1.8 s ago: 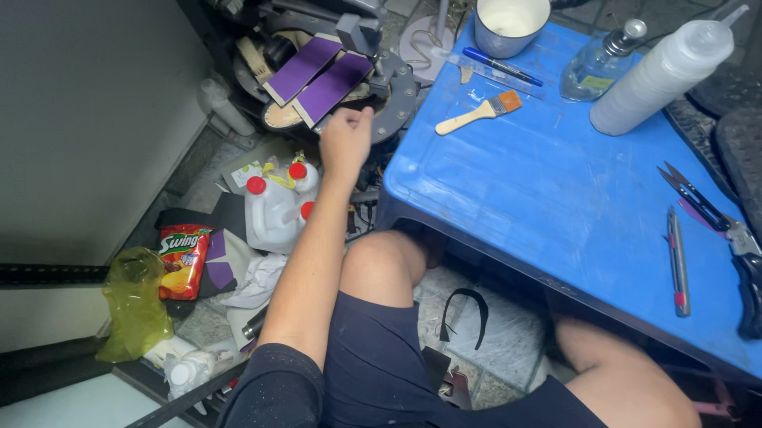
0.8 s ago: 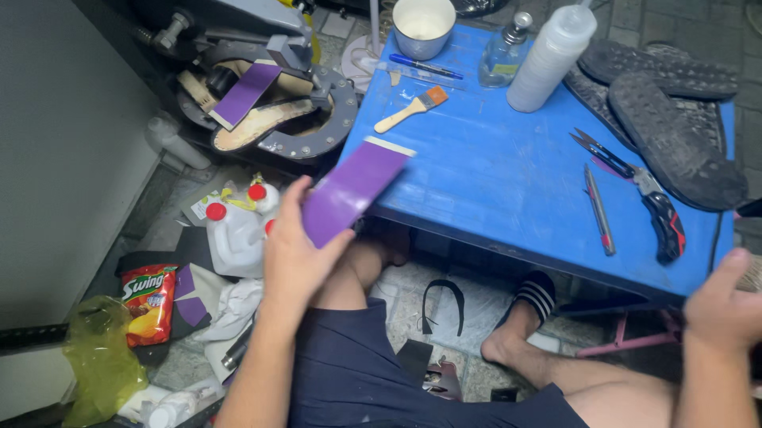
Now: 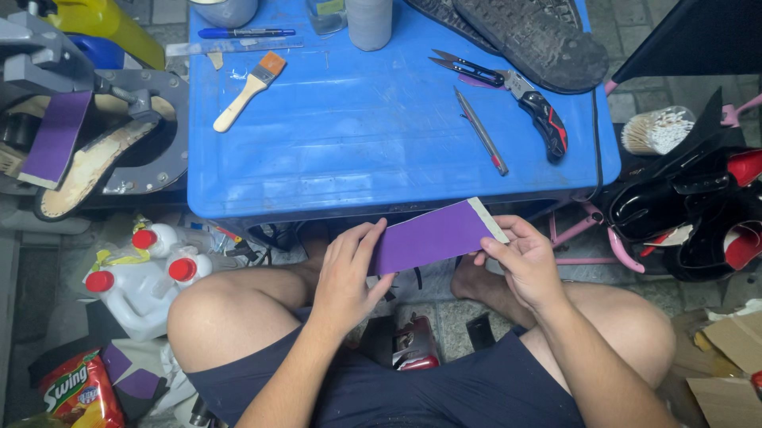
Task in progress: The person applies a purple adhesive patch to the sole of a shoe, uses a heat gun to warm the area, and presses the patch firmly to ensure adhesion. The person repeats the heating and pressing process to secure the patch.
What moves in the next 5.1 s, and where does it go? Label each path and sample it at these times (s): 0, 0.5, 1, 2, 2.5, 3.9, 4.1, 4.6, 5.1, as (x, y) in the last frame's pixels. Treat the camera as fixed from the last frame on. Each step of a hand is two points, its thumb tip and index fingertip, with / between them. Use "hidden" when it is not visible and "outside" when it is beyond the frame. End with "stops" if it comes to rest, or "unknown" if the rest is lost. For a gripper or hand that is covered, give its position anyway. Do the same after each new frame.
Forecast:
purple adhesive patch: (433, 237) (370, 193) (346, 177) (346, 177) (346, 177) (346, 177) (350, 191) (447, 243) (449, 291)
dark rubber shoe sole: (536, 38) (536, 38) (536, 38) (536, 38) (519, 23) (324, 352) (311, 337) (278, 306) (346, 286)
blue plastic table: (399, 101) (399, 101) (399, 101) (405, 81) (405, 81) (386, 131) stops
left hand: (392, 275)/(382, 220) (334, 235)/(321, 167) (230, 185)/(183, 155) (233, 152)/(231, 148) (239, 150)/(236, 151) (351, 302)/(381, 281) (346, 309)/(349, 275) (306, 286)/(306, 259) (356, 281)/(340, 244)
right hand: (489, 240)/(482, 224) (467, 228)/(462, 205) (617, 178)/(623, 178) (610, 120)/(596, 120) (590, 59)/(613, 60) (383, 227)/(374, 195) (351, 233)/(329, 193) (459, 241)/(458, 228) (457, 279)/(451, 261)

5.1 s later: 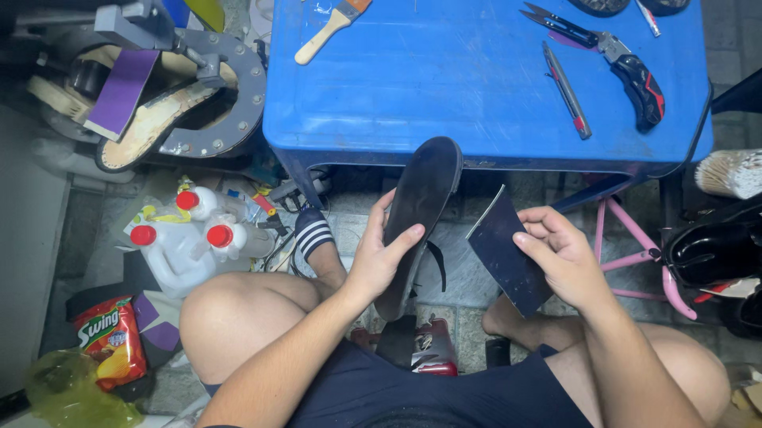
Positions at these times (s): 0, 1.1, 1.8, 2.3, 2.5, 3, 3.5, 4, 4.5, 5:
purple adhesive patch: (510, 252) (584, 205) (612, 266) (542, 285) (514, 293) (525, 262) (613, 256) (598, 223) (568, 237) (523, 247)
dark rubber shoe sole: (418, 224) (445, 230) (446, 247) (454, 238) (445, 238) (437, 253) (453, 251) (444, 261) (418, 236) (426, 236)
left hand: (417, 230)/(400, 194) (447, 244)/(427, 198) (453, 258)/(458, 244) (452, 252)/(455, 234) (443, 250)/(448, 233) (427, 270)/(445, 259) (436, 274)/(465, 263) (413, 276)/(435, 232) (411, 242)/(399, 221) (416, 241)/(397, 221)
right hand: (521, 240)/(514, 222) (576, 225)/(584, 193) (635, 222)/(608, 270) (542, 261)/(488, 238) (508, 288)/(467, 253) (515, 258)/(502, 219) (641, 254)/(603, 233) (607, 234)/(600, 214) (555, 249)/(553, 242) (514, 260)/(509, 264)

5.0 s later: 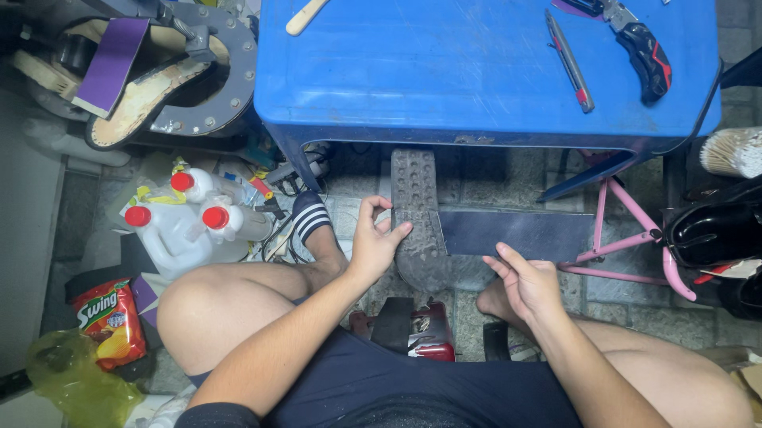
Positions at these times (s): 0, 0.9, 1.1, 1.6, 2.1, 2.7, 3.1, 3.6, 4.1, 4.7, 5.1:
purple adhesive patch: (516, 234) (505, 221) (499, 225) (469, 214) (464, 205) (453, 222) (456, 236) stops
dark rubber shoe sole: (418, 221) (432, 169) (430, 143) (417, 106) (378, 206) stops
blue heat gun: hidden hidden hidden hidden hidden hidden hidden (266, 296) (211, 281) (278, 227) (464, 220)
left hand: (408, 227)/(389, 206) (398, 200)/(392, 186) (393, 201)/(389, 188) (389, 226)/(392, 205) (392, 252)/(400, 242) (390, 242)/(375, 244) (176, 235)/(174, 223) (270, 311)/(243, 300) (231, 296)/(191, 288) (254, 260)/(231, 209) (447, 242)/(453, 188)
right hand: (507, 248)/(502, 252) (511, 229)/(509, 225) (511, 229)/(503, 229) (475, 227)/(465, 214) (456, 235)/(448, 217) (447, 255)/(446, 239) (432, 252)/(430, 241) (416, 229)/(413, 221) (430, 222)/(426, 211) (373, 265)/(388, 220) (457, 263)/(494, 242)

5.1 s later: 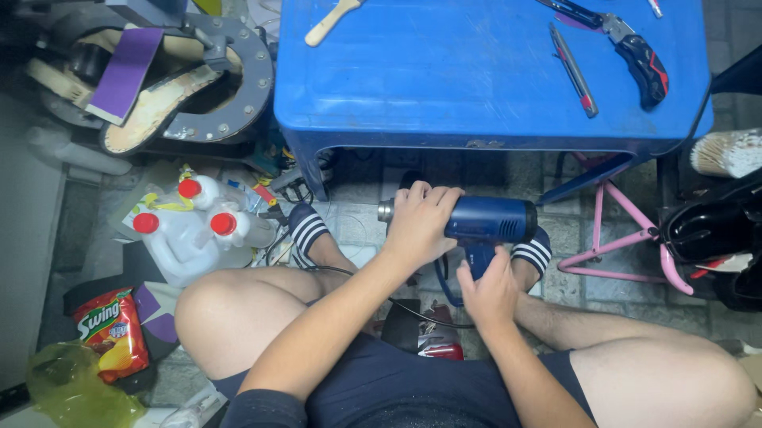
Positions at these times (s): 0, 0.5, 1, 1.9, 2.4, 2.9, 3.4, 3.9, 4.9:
blue heat gun: (470, 221) (519, 217) (472, 226) (454, 235) (458, 233) (456, 232) (452, 227) (449, 232) (446, 232)
left hand: (456, 241)/(462, 190) (411, 285)/(410, 270) (397, 299)/(401, 275) (397, 313)/(403, 295) (395, 309)/(398, 303) (395, 318)/(393, 317) (392, 316)/(396, 305) stops
right hand: (463, 263)/(497, 243) (500, 247)/(517, 252) (464, 253)/(484, 247) (449, 262)/(472, 249) (454, 260)/(475, 244) (452, 258)/(474, 241) (445, 252)/(469, 236) (445, 258)/(468, 243) (440, 258)/(463, 244)

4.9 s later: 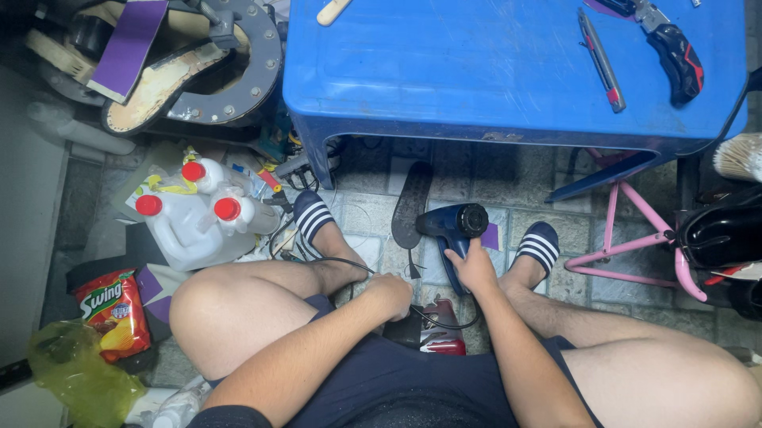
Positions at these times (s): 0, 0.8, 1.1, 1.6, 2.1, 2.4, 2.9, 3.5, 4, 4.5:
blue heat gun: (454, 224) (449, 224) (457, 217) (460, 213) (458, 216) (460, 214) (459, 213) (468, 210) (463, 218) (468, 217)
blue plastic table: (514, 53) (514, 53) (514, 53) (514, 53) (514, 53) (514, 53) (514, 53) (514, 53) (514, 53) outside
left hand: (400, 312)/(399, 298) (401, 313)/(399, 298) (400, 312)/(398, 298) (401, 314)/(398, 299) (402, 314)/(398, 296) (391, 240)/(395, 223) (387, 255)/(382, 219) (387, 251)/(380, 214) (345, 155)/(353, 153) (353, 90)/(368, 82)
right hand: (447, 251)/(471, 236) (446, 251)/(469, 229) (449, 245)/(475, 226) (452, 240)/(477, 223) (454, 243)/(476, 232) (455, 241)/(476, 232) (454, 241)/(474, 232) (463, 236)/(482, 228) (460, 243)/(478, 234) (465, 246)/(483, 239)

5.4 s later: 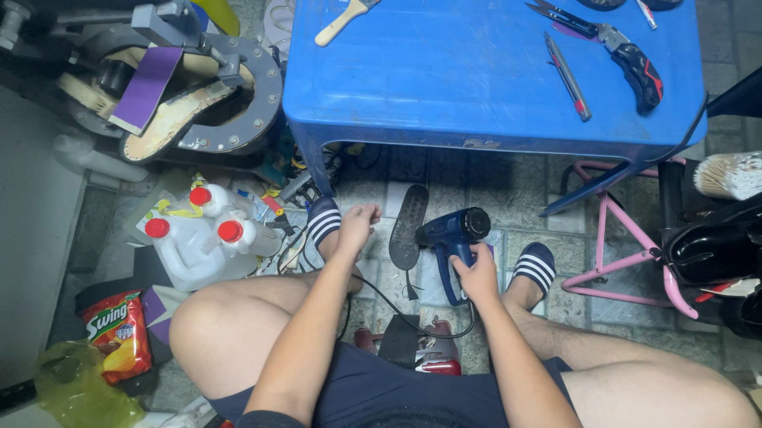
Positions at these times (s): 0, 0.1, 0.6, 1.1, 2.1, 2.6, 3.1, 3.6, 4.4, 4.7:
blue heat gun: (454, 232) (456, 231) (471, 224) (463, 228) (460, 227) (457, 230) (464, 232) (458, 227) (442, 238) (449, 230)
left hand: (372, 200)/(380, 204) (379, 207)/(387, 212) (365, 203)/(383, 204) (365, 200)/(383, 201) (344, 196)/(365, 193) (338, 197)/(358, 196) (332, 192)/(356, 199) (384, 219)/(379, 215) (374, 200)/(373, 200) (378, 214)/(373, 214)
right hand: (454, 257)/(469, 250) (457, 257)/(470, 250) (485, 256)/(492, 249) (480, 258)/(484, 251) (477, 256)/(479, 250) (476, 261)/(477, 254) (481, 262)/(485, 255) (457, 254)/(473, 244) (447, 264)/(460, 247) (450, 257)/(464, 242)

